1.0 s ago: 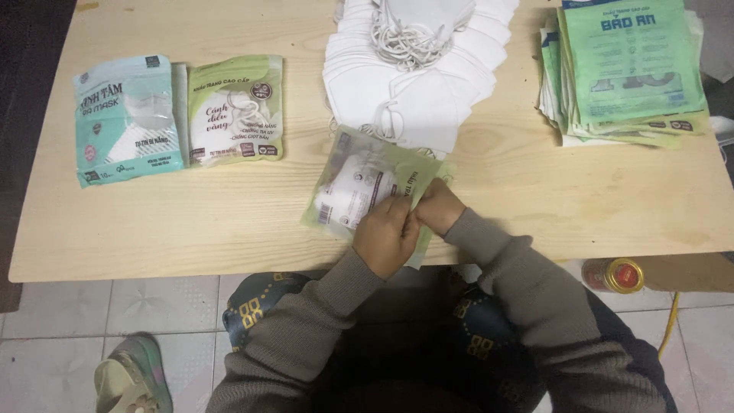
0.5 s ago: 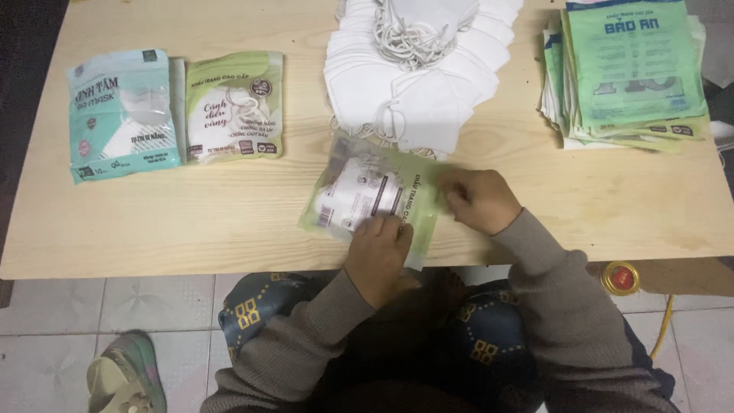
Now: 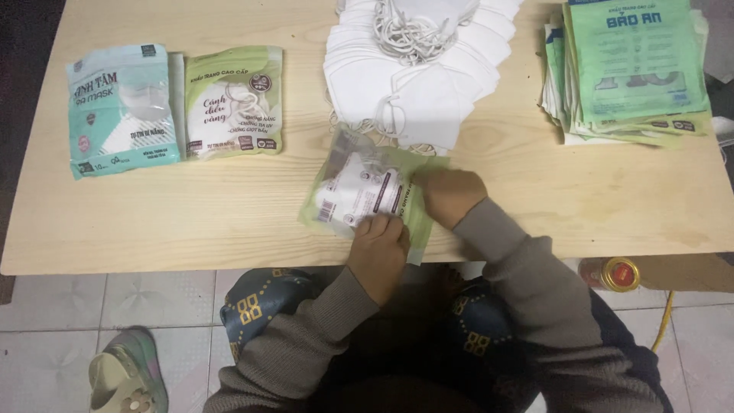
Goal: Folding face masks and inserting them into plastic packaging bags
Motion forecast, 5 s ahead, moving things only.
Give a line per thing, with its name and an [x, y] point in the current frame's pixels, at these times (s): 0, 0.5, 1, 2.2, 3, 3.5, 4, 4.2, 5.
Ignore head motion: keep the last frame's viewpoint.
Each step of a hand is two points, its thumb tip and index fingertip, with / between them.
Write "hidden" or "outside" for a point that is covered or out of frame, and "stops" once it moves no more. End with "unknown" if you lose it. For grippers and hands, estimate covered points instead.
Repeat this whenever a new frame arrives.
light green bag of masks: [370, 193] [372, 194] [372, 199] [362, 200] [338, 59] [205, 83] stops
white folded face mask: [429, 98] [429, 98] [429, 98] [429, 98] [429, 98] [429, 98] [429, 98] [420, 79] [356, 156]
left hand: [404, 237]/[404, 232] [402, 244]/[404, 235] [402, 253]/[405, 244] [317, 248]/[329, 228] [230, 139]/[205, 129] [239, 134]/[223, 123] [309, 111]/[308, 97] [324, 101]/[326, 91] [345, 129]/[360, 124]
right hand: [426, 188]/[415, 181] [419, 222]/[423, 227] [466, 186]/[454, 172] [424, 167]/[430, 131] [351, 80]/[365, 80] [349, 83]/[365, 72] [453, 90]/[478, 59] [442, 90]/[463, 62] [410, 110]/[407, 97]

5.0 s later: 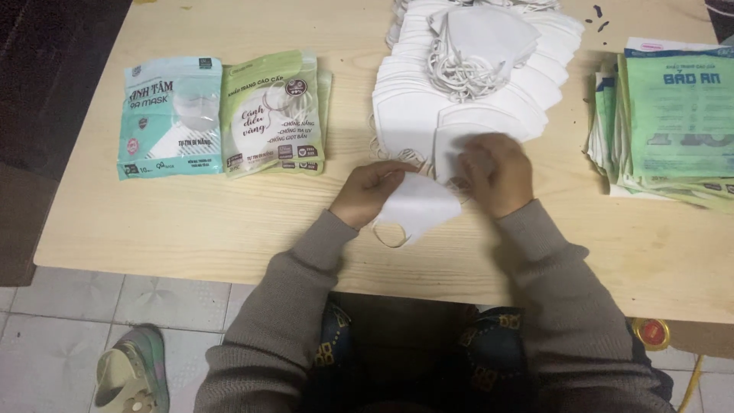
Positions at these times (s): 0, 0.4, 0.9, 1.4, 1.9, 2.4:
white folded face mask: [417, 203] [413, 203] [405, 192] hidden hidden hidden
white folded face mask: [475, 132] [473, 139] [475, 156] [422, 202] [417, 199] [414, 195]
left hand: [399, 167]/[414, 164] [390, 176]/[401, 163] [381, 162]/[393, 154] [390, 165]/[405, 158] [401, 168]/[408, 158] [388, 169]/[399, 160]
right hand: [467, 156]/[466, 143] [464, 159]/[481, 121] [484, 150]/[494, 141] [419, 188]/[422, 179] [438, 167]/[437, 158] [482, 144]/[498, 113]

